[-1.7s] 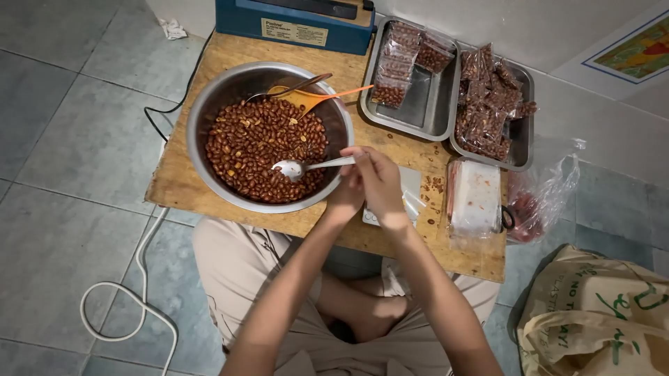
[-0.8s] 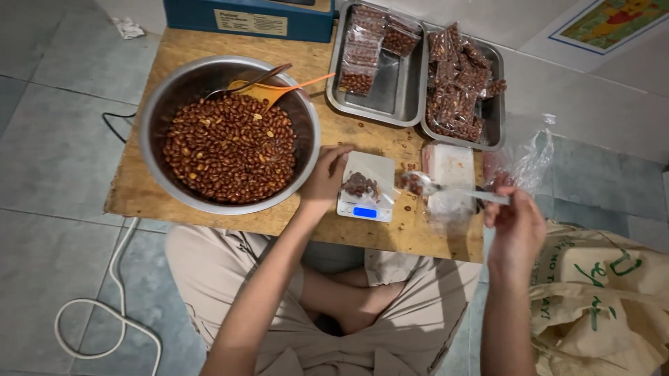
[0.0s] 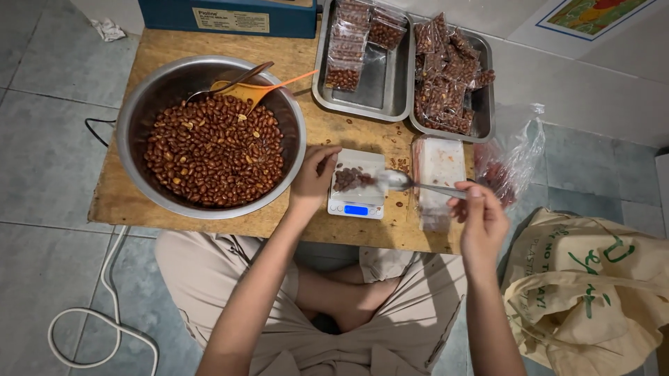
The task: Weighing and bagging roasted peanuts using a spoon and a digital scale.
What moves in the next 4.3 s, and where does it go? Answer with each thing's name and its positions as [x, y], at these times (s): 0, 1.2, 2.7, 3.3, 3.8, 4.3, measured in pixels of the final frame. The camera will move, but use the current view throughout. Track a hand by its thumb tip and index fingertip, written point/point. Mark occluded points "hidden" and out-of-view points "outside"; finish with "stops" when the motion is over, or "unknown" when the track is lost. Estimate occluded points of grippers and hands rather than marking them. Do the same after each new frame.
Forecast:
metal spoon: [420, 186] [262, 162] [262, 162] [262, 162] [266, 160] [265, 143]
left hand: [334, 156]/[341, 148] [335, 157]/[341, 149] [335, 155]/[342, 149] [333, 158]/[338, 141] [330, 168]/[334, 143] [271, 149]/[267, 138]
right hand: [476, 188]/[460, 184] [409, 204]/[410, 193] [406, 185]/[405, 179] [305, 183]/[314, 162] [297, 183]/[298, 166] [286, 144]/[281, 133]

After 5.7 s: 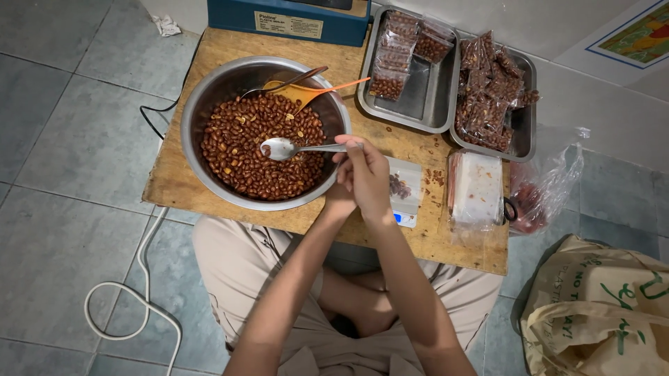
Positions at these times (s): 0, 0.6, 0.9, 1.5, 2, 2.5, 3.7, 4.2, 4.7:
metal spoon: [303, 148] [373, 145] [482, 188] [462, 193] [477, 193] [437, 167] [299, 164] stops
small clear bag of peanuts: [400, 187] [400, 187] [400, 187] [400, 187] [400, 187] [400, 187] [392, 183] [399, 172] [399, 182]
left hand: [328, 161]/[332, 171] [367, 159]/[373, 152] [367, 162]/[375, 153] [367, 162]/[377, 153] [367, 161]/[378, 153] [368, 160]/[376, 155] [365, 160]/[376, 152] [392, 176]/[390, 156] [403, 191]/[403, 171]
right hand: [352, 144]/[338, 140] [435, 148]/[417, 141] [549, 192]/[529, 189] [520, 193]/[501, 188] [543, 197]/[524, 189] [506, 180]/[489, 171] [417, 173]/[420, 181] [432, 155]/[434, 158] [420, 166]/[428, 149]

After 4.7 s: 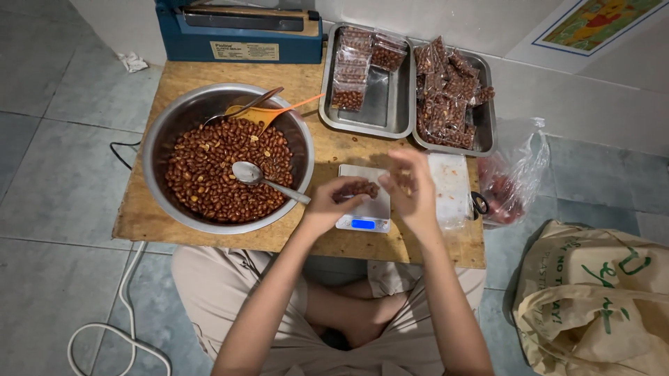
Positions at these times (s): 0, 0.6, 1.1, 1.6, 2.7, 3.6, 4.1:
small clear bag of peanuts: [361, 190] [376, 160] [374, 167] [373, 173] [372, 167] [372, 172] [374, 173]
left hand: [367, 198]/[365, 179] [377, 167]/[372, 150] [375, 161]/[373, 147] [374, 165]/[372, 156] [378, 175]/[374, 150] [380, 186]/[378, 155] [379, 186]/[375, 158]

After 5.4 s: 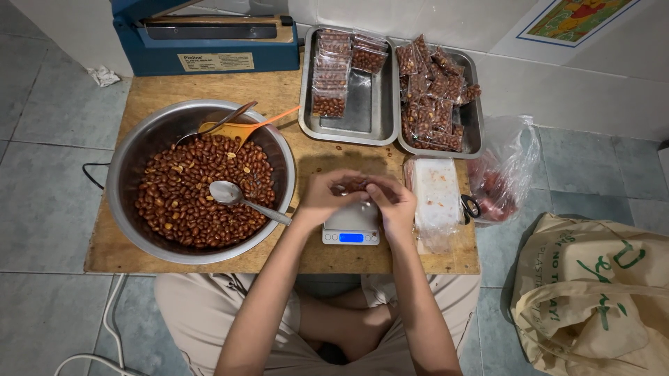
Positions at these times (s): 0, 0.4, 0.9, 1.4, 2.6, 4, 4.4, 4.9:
small clear bag of peanuts: [358, 187] [361, 188] [363, 191] [363, 192] [371, 171] [368, 176] stops
left hand: [366, 197]/[362, 175] [367, 192]/[363, 179] [364, 184]/[364, 178] [361, 180]/[362, 182] [362, 182]/[351, 175] [368, 193]/[361, 161] stops
right hand: [369, 187]/[371, 180] [368, 187]/[369, 181] [368, 188]/[368, 184] [368, 187]/[367, 184] [382, 180]/[385, 183] [377, 179]/[382, 181] [370, 186]/[375, 188] [384, 178]/[378, 187]

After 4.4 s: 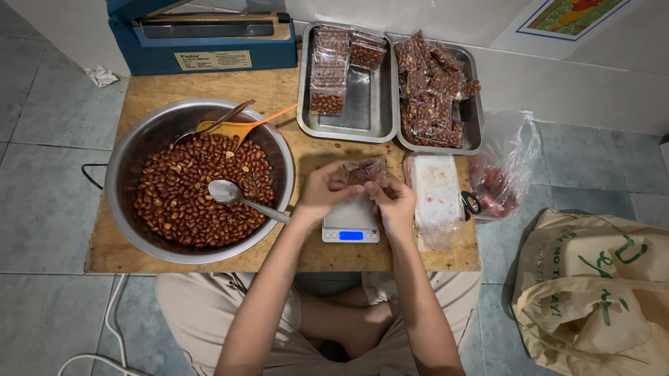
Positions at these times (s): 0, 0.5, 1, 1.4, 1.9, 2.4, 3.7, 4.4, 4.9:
small clear bag of peanuts: [364, 172] [365, 173] [371, 170] [368, 173] [358, 173] [354, 159] [319, 107] stops
left hand: [364, 192]/[357, 161] [363, 189]/[361, 160] [366, 195]/[342, 131] [356, 174]/[361, 170] [350, 170]/[347, 154] [333, 155]/[331, 139] [333, 159]/[339, 160] [419, 250]/[419, 245] [430, 252]/[432, 243]
right hand: [368, 184]/[373, 186] [382, 176]/[376, 185] [396, 173]/[382, 181] [389, 175]/[377, 187] [371, 176]/[377, 165] [369, 164]/[371, 163] [440, 236]/[440, 231] [428, 241]/[435, 231] [440, 256]/[440, 253]

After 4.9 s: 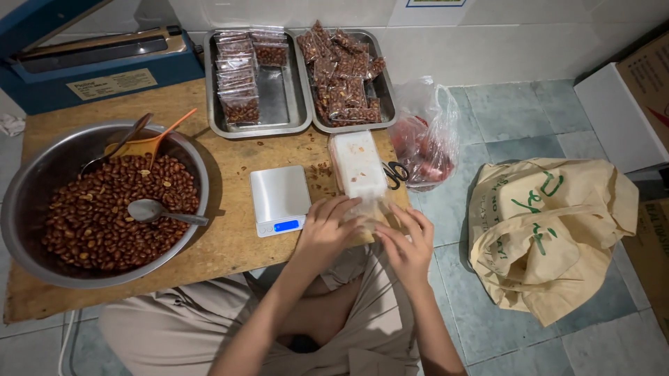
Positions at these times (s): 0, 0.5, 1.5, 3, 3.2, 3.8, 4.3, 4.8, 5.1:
metal spoon: [167, 214] [167, 214] [167, 214] [167, 214] [167, 214] [169, 222] [174, 194] [166, 189] [183, 180]
empty clear plastic bag: [371, 212] [354, 221] [300, 236] [227, 258] [198, 271] [146, 289] [93, 302] [91, 290] [159, 292]
left hand: [365, 227]/[364, 218] [346, 222]/[343, 219] [286, 231]/[302, 222] [218, 268]/[213, 259] [209, 287]/[181, 272] [135, 303]/[133, 295] [88, 318]/[77, 310] [87, 311]/[72, 305] [148, 300]/[141, 295]
right hand: [377, 229]/[376, 226] [360, 232]/[361, 228] [315, 235]/[315, 235] [235, 268]/[225, 270] [203, 286]/[187, 285] [175, 269]/[167, 259] [164, 199]/[164, 194] [152, 183]/[142, 188] [185, 169]/[174, 173]

